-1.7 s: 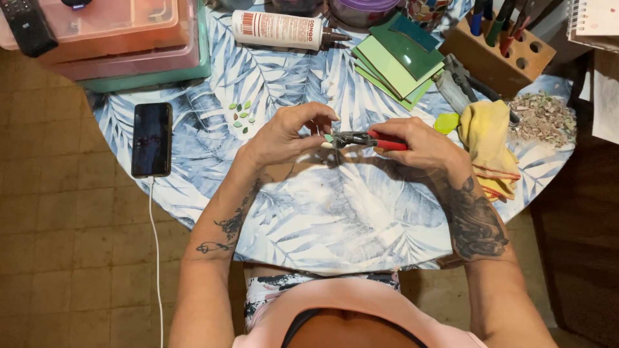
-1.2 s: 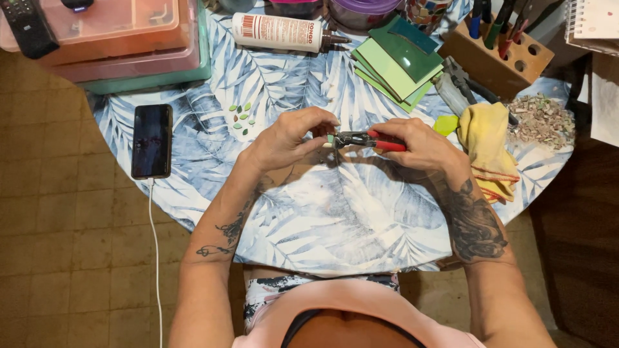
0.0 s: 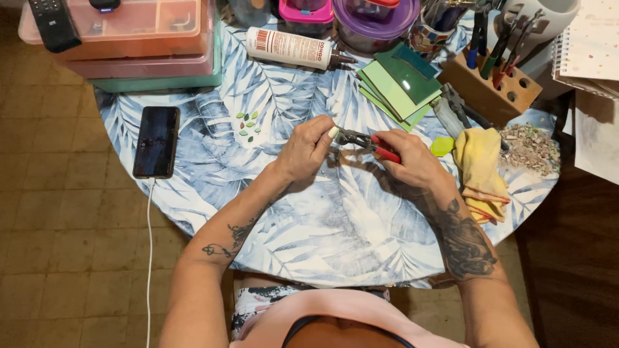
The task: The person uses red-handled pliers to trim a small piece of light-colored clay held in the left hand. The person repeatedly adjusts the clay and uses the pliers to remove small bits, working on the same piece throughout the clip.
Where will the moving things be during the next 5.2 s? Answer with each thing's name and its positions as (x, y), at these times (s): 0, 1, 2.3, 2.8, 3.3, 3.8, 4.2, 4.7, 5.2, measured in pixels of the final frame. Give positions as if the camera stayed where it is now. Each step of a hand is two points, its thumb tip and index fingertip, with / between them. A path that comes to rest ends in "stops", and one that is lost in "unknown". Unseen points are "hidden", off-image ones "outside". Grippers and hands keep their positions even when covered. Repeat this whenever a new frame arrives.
left hand: (331, 128)/(332, 138) (330, 129)/(329, 139) (329, 128)/(328, 140) (329, 125)/(326, 138) (324, 135)/(330, 138) (326, 135)/(331, 139) (323, 143)/(327, 146) (329, 129)/(329, 137) (329, 127)/(328, 137)

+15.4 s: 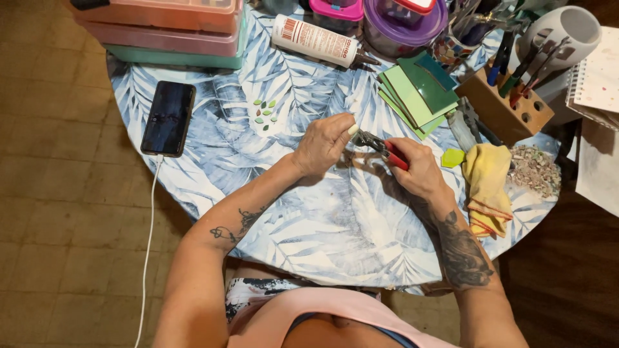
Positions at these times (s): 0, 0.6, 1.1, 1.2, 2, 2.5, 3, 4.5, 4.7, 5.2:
red-handled pliers: (383, 147) (381, 149) (380, 150) (378, 151) (383, 144) (383, 146) (384, 146) (384, 144) (409, 136) (410, 143)
left hand: (353, 126)/(350, 135) (352, 131)/(355, 135) (348, 134)/(353, 136) (350, 137)/(353, 138) (354, 124)/(351, 133) (356, 126)/(353, 133) (355, 126)/(351, 134) (352, 120)/(349, 132) (360, 130)/(360, 144) (364, 130)/(363, 142)
right hand: (391, 164)/(386, 144) (389, 167)/(385, 142) (386, 168)/(382, 145) (386, 169)/(382, 144) (389, 165)/(388, 139) (391, 164)/(389, 140) (392, 164)/(389, 143) (389, 161)/(386, 138) (382, 154)/(382, 139) (384, 162)/(384, 149)

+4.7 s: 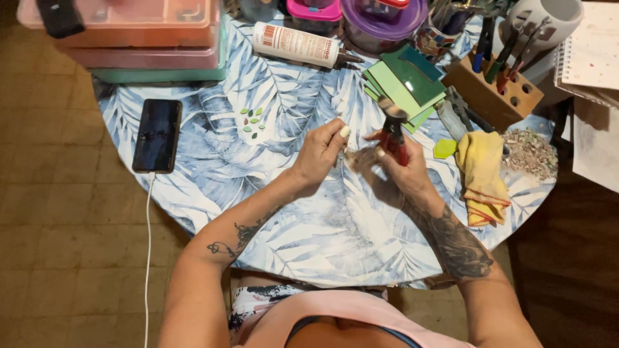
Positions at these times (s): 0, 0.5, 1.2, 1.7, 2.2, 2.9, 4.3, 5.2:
red-handled pliers: (393, 133) (394, 141) (388, 145) (387, 135) (375, 143) (375, 145) (375, 146) (389, 151)
left hand: (344, 132)/(345, 145) (347, 131)/(348, 144) (344, 127)/(355, 146) (342, 126)/(342, 138) (339, 125)/(335, 137) (338, 126)/(336, 138) (339, 126)/(335, 137) (353, 133)/(353, 148)
right hand: (368, 154)/(366, 139) (370, 162)/(369, 149) (369, 163)/(366, 149) (381, 155)/(378, 139) (385, 159)/(380, 137) (388, 162)/(382, 145) (383, 163)/(381, 148) (365, 165)/(370, 163)

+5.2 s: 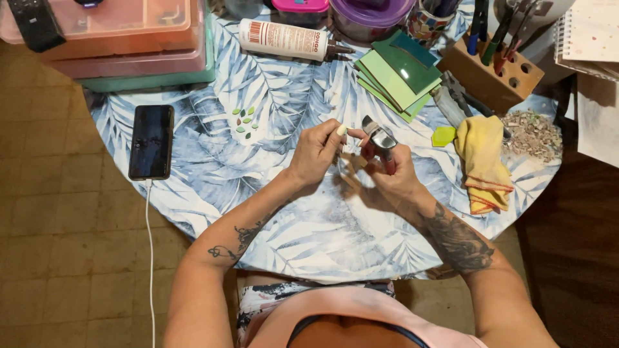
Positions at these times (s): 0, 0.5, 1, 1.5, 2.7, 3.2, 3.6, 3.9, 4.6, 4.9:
red-handled pliers: (381, 144) (388, 133) (390, 134) (381, 143) (366, 138) stops
small light green piece: (345, 132) (356, 138) (361, 145) (361, 148) hidden hidden hidden hidden hidden hidden
left hand: (344, 128)/(344, 143) (344, 135)/(355, 153) (348, 138)/(350, 156) (357, 138)/(358, 154) (330, 116)/(327, 128) (332, 122)/(327, 128) (330, 122)/(327, 131) (332, 125)/(327, 133) (332, 122)/(329, 132) (327, 121)/(327, 133)
right hand: (357, 160)/(362, 158) (355, 151)/(365, 137) (364, 150)/(367, 139) (370, 150)/(372, 137) (374, 153)/(370, 133) stops

